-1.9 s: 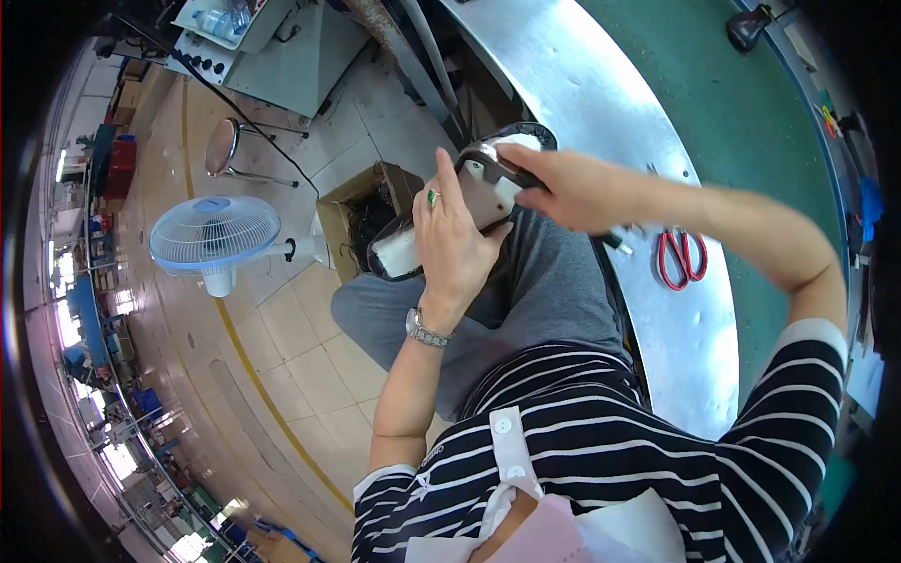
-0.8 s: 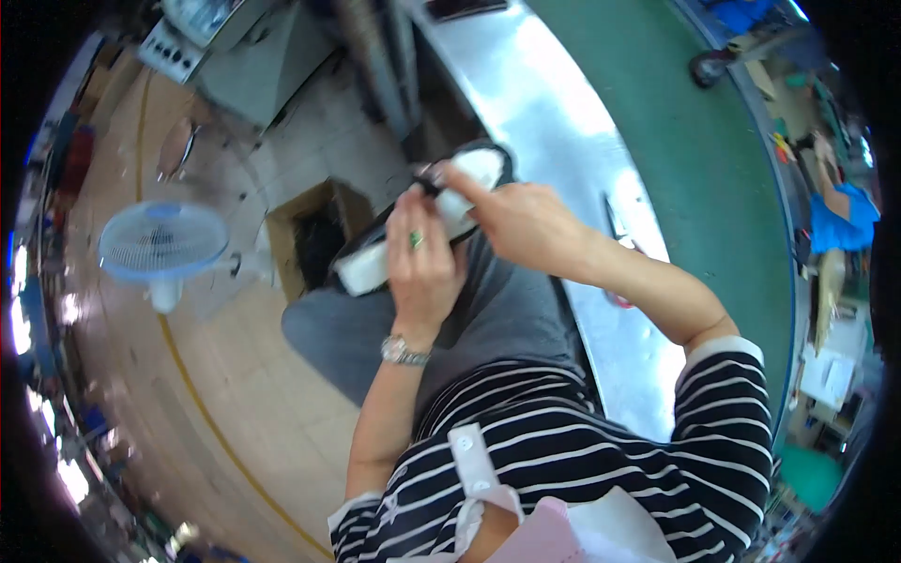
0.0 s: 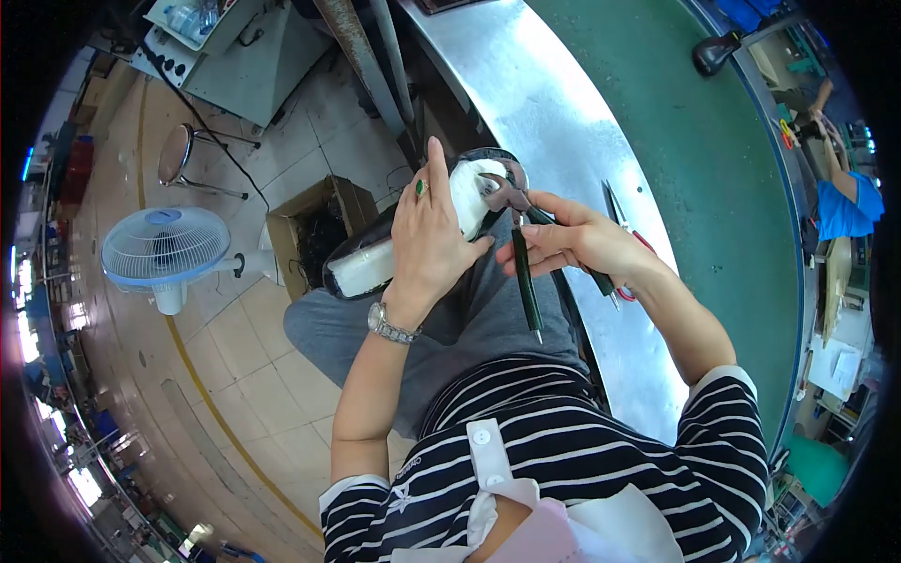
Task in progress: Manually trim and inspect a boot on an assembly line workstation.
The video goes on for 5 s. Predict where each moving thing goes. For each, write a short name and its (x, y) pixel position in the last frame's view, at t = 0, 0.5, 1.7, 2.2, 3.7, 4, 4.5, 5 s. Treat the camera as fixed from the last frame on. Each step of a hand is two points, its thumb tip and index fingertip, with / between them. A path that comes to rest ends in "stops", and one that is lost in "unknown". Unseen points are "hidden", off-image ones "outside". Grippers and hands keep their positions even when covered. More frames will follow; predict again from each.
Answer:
black leather ankle boot: (422, 228) (428, 235) (427, 244) (419, 240) (425, 238) (421, 219) (414, 218) (400, 224)
lasting pliers with dark green handles: (528, 232) (524, 234) (543, 175) (525, 193) (489, 248) (459, 210) (432, 203) (417, 216)
left hand: (483, 238)/(431, 139) (482, 252)/(465, 167) (490, 261)/(464, 180) (485, 255)/(463, 203) (426, 268)/(403, 210) (427, 253)/(403, 207) (424, 249)/(401, 216) (420, 258)/(369, 211)
right hand: (526, 226)/(505, 205) (515, 244)/(509, 204) (535, 200)/(545, 136) (527, 210)/(517, 149) (488, 263)/(459, 216) (468, 221)/(429, 170) (445, 220)/(407, 155) (436, 228)/(391, 172)

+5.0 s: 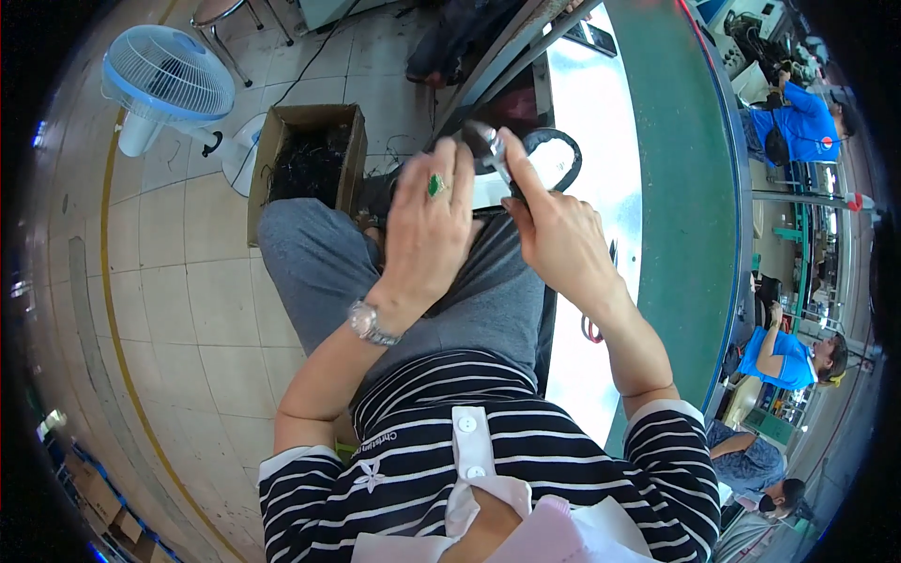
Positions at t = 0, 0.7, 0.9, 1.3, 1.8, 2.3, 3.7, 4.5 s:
black leather ankle boot: (479, 180) (480, 178) (473, 183) (428, 265) (413, 273) stops
lasting pliers with dark green handles: (511, 183) (483, 176) (498, 175) (528, 264) (441, 303) (455, 309) (442, 204) (430, 250)
left hand: (469, 221)/(467, 151) (444, 224)/(438, 155) (438, 229)/(430, 144) (437, 319)/(374, 236) (375, 301)/(374, 285) (393, 315)/(390, 259) (408, 253)/(398, 207) (413, 279)/(398, 218)
right hand: (517, 203)/(518, 133) (480, 208)/(496, 131) (501, 197)/(493, 135) (522, 285)/(514, 230) (463, 325)/(415, 274) (482, 324)/(421, 285) (455, 221)/(407, 175) (450, 263)/(392, 221)

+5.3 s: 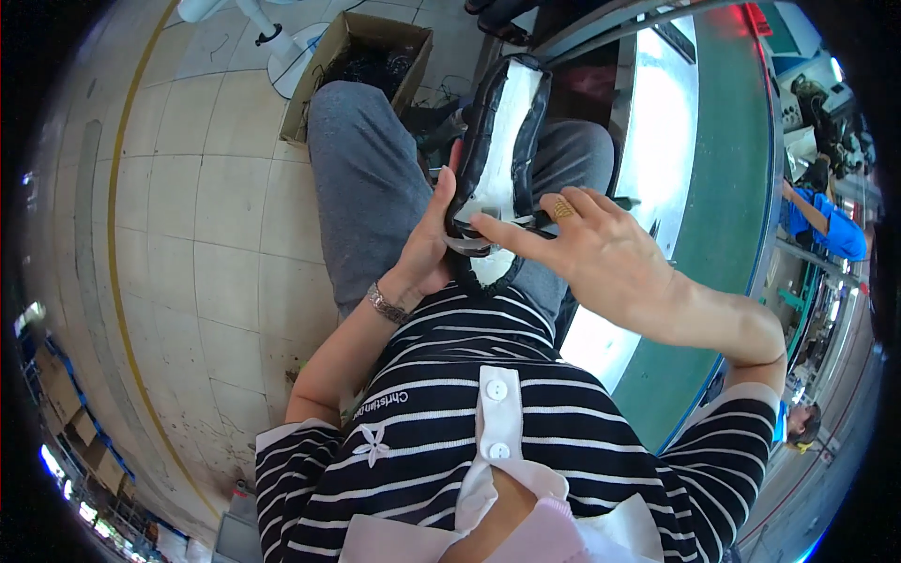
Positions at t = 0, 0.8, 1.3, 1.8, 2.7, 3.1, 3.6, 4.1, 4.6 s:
black leather ankle boot: (498, 169) (494, 173) (494, 173) (492, 172) (487, 169) (487, 166) (493, 160) (487, 170) (509, 146)
lasting pliers with dark green handles: (521, 236) (496, 199) (489, 222) (507, 208) (488, 239) (477, 294) (496, 265) (549, 169) (621, 236)
left hand: (435, 172)/(490, 182) (481, 216)/(464, 166) (480, 230)/(482, 194) (459, 223)/(470, 182) (484, 255)/(452, 181) (476, 271)/(434, 200) (486, 278)/(456, 191) (486, 171)/(472, 136) (497, 241)/(484, 123)
right hand: (564, 242)/(479, 222) (528, 207)/(462, 147) (515, 236)/(460, 181) (523, 231)/(489, 165) (524, 237)/(455, 198) (509, 290)/(428, 262) (521, 268)/(460, 221) (546, 193)/(541, 123) (613, 239)/(599, 229)

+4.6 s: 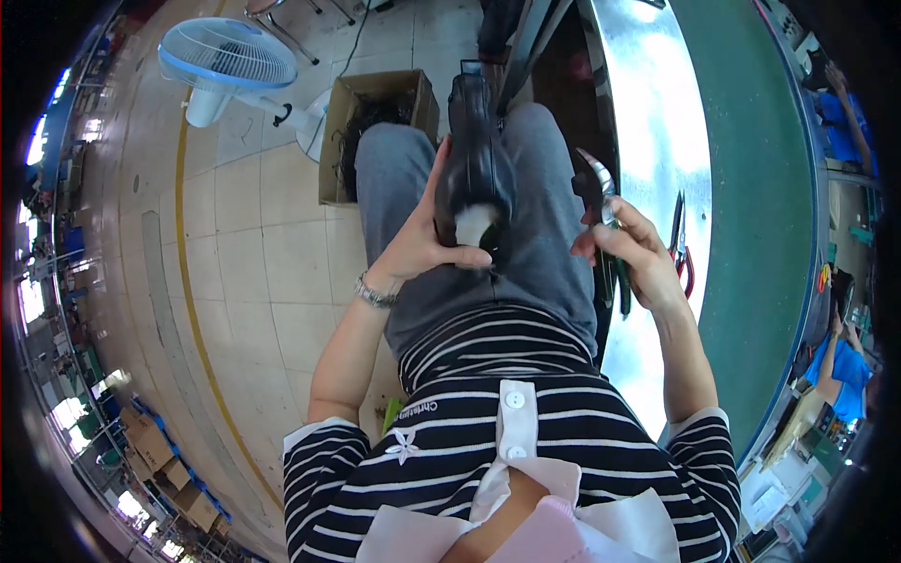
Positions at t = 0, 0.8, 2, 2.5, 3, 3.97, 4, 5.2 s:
black leather ankle boot: (474, 169) (495, 242) (521, 259) (457, 240) (534, 168) (755, 250) (754, 247) hidden
lasting pliers with dark green handles: (605, 222) (568, 308) (653, 231) (652, 242) stops
left hand: (485, 262)/(451, 154) (511, 206)/(467, 162) (458, 158)/(517, 194) (439, 116)/(517, 173) (442, 145)/(503, 134) (476, 191)/(509, 203) (476, 190)/(508, 202) (480, 180)/(500, 189)
right hand: (597, 229)/(587, 222) (534, 297)/(558, 335) (646, 235)/(660, 211) (563, 271)/(554, 193) (568, 271)/(578, 218) (742, 251)/(729, 257) (742, 252)/(730, 259) (483, 175)/(478, 174)

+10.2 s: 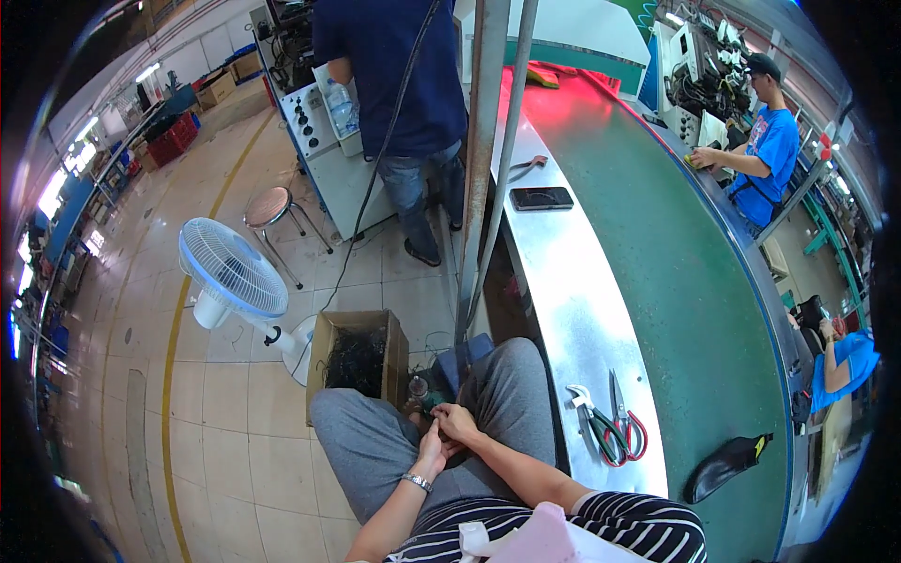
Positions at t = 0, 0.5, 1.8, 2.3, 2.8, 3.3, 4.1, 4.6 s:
left hand: (436, 417)/(450, 419) (435, 417)/(449, 419) (435, 419)/(449, 421) (444, 422)/(442, 425) (442, 441)/(437, 441) stops

